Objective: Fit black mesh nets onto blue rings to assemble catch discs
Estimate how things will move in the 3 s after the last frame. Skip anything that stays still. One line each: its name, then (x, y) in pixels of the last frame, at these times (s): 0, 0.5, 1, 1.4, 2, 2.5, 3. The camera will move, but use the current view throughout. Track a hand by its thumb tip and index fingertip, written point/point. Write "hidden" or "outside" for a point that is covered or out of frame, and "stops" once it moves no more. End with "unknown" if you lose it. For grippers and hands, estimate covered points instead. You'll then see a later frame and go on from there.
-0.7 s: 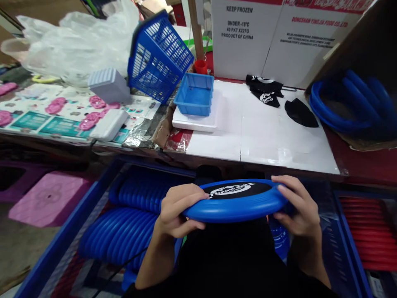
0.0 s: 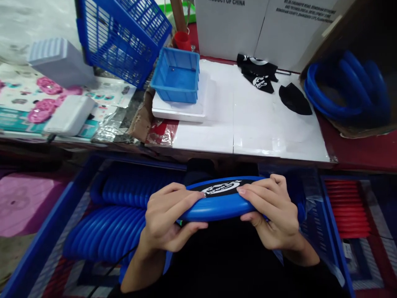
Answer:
assembled blue catch disc with black net: (222, 197) (209, 202) (197, 197) (200, 193) (200, 190) (200, 195) (174, 202)
left hand: (207, 221)/(207, 198) (202, 223)/(208, 197) (199, 215)/(211, 193) (201, 214)/(211, 196) (198, 201)/(205, 190) (201, 206)/(204, 200) (166, 216)/(163, 202)
right hand: (244, 211)/(236, 192) (227, 214)/(217, 191) (211, 216)/(199, 198) (214, 209)/(202, 195) (210, 201)/(205, 193) (225, 196)/(219, 202) (201, 196)/(189, 197)

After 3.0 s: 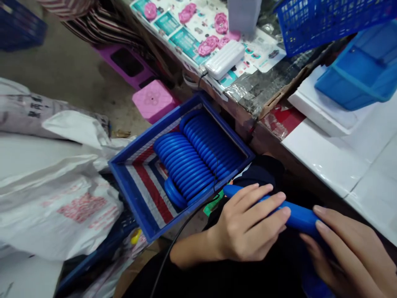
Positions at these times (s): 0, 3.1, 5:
assembled blue catch disc with black net: (282, 214) (170, 191) hidden
left hand: (279, 228)/(286, 214) (189, 193)/(186, 190) outside/(372, 225)
right hand: (306, 229)/(304, 226) (226, 173)/(228, 176) unknown

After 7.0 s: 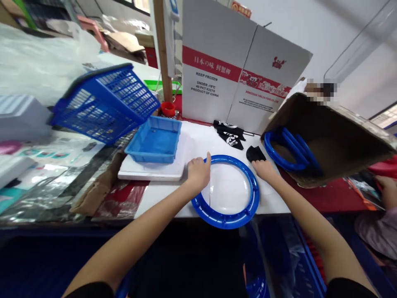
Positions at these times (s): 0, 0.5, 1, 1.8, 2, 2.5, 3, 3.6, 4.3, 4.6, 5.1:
black mesh net with white logo: (256, 154) (263, 161) (241, 165) (233, 176) (232, 178) (228, 180) (231, 185) (228, 190) (224, 189) stops
left hand: (206, 170)/(209, 155) (214, 164)/(215, 156) (209, 166)/(213, 158) (233, 166)/(235, 165) (220, 168)/(229, 161) (232, 188)/(227, 175) (230, 189)/(235, 173) (230, 194)/(231, 174) (220, 170)/(224, 169) stops
right hand: (257, 166)/(255, 166) (262, 134)/(261, 141) (241, 147)/(243, 152) (239, 157)/(241, 162) (236, 155)/(234, 153) (241, 157)/(240, 161) (240, 170)/(236, 171) (244, 174)/(250, 178) (229, 164)/(226, 164) (228, 168)/(226, 170) (231, 168)/(230, 169)

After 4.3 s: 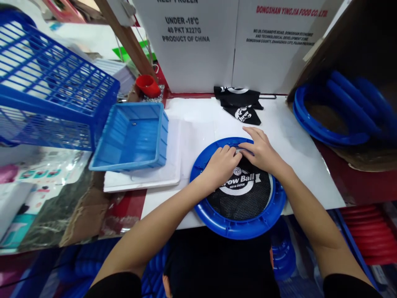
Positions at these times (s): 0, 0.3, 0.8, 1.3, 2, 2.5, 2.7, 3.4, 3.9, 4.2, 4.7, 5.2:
black mesh net with white logo: (239, 184) (238, 184) (238, 185) (237, 183) (237, 179) (236, 179) (237, 179) (237, 178) (239, 175) (238, 173) (234, 179) (230, 181)
left hand: (230, 159)/(237, 155) (231, 158)/(237, 158) (234, 157)/(234, 158) (236, 148)/(236, 149) (234, 145)/(241, 146) (233, 146)/(240, 145) (233, 146)/(240, 145) (229, 149)/(237, 144) (228, 186)/(234, 177) (234, 197)/(234, 199) (242, 209)/(240, 204) (226, 215)/(233, 220)
right hand: (241, 149)/(237, 149) (241, 155)/(239, 156) (245, 154)/(243, 156) (246, 148)/(244, 149) (246, 143)/(245, 145) (246, 143)/(244, 144) (247, 144)/(245, 144) (246, 144)/(243, 144) (248, 191)/(245, 192) (246, 194)/(243, 192) (250, 202)/(242, 204) (241, 217)/(238, 221)

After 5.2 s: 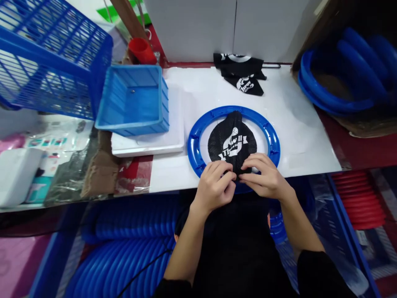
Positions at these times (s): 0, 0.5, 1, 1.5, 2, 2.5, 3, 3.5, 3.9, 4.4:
blue plastic ring: (234, 149) (237, 148) (240, 149) (241, 149) (242, 152) (245, 155) stops
black mesh net with white logo: (233, 144) (235, 145) (238, 147) (239, 147) (241, 149) (242, 153) (239, 153) (237, 153) stops
left hand: (229, 174)/(236, 178) (236, 178)/(244, 179) (235, 182)/(242, 186) (235, 182)/(243, 185) (237, 177)/(241, 176) (219, 148)/(220, 149) (216, 147)/(210, 147) (205, 148)/(201, 137) (202, 150)/(206, 145) (200, 151)/(208, 141)
right hand: (243, 176)/(240, 178) (248, 178)/(242, 182) (252, 184)/(247, 189) (252, 184)/(249, 191) (253, 186)/(251, 190) (224, 140)/(223, 144) (213, 141)/(215, 142) (207, 137)/(209, 137) (204, 136)/(207, 138) (203, 136)/(206, 139)

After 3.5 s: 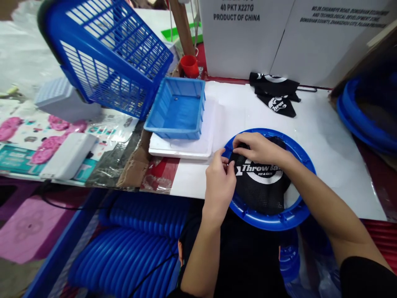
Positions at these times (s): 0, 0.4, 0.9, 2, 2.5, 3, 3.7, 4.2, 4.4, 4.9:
blue plastic ring: (268, 179) (268, 179) (267, 179) (267, 179) (267, 178) (266, 178) (257, 186) (262, 210) stops
black mesh net with white logo: (262, 174) (259, 173) (259, 173) (257, 173) (258, 173) (257, 174) (255, 183) (261, 205) (260, 203) (260, 202)
left hand: (229, 162)/(228, 150) (226, 163)/(231, 159) (224, 163)/(233, 155) (226, 165)/(231, 160) (223, 165)/(228, 160) (223, 166)/(226, 161) (229, 196)/(223, 201) (263, 165)/(263, 161) (265, 169)/(265, 168) (263, 153)/(263, 156)
right hand: (234, 151)/(236, 152) (230, 149)/(233, 152) (230, 149)/(232, 152) (229, 159)/(226, 161) (229, 159)/(225, 158) (227, 156)/(225, 156) (279, 168)/(274, 170) (272, 167)/(277, 168) (273, 166)/(276, 167) (274, 157)/(272, 158)

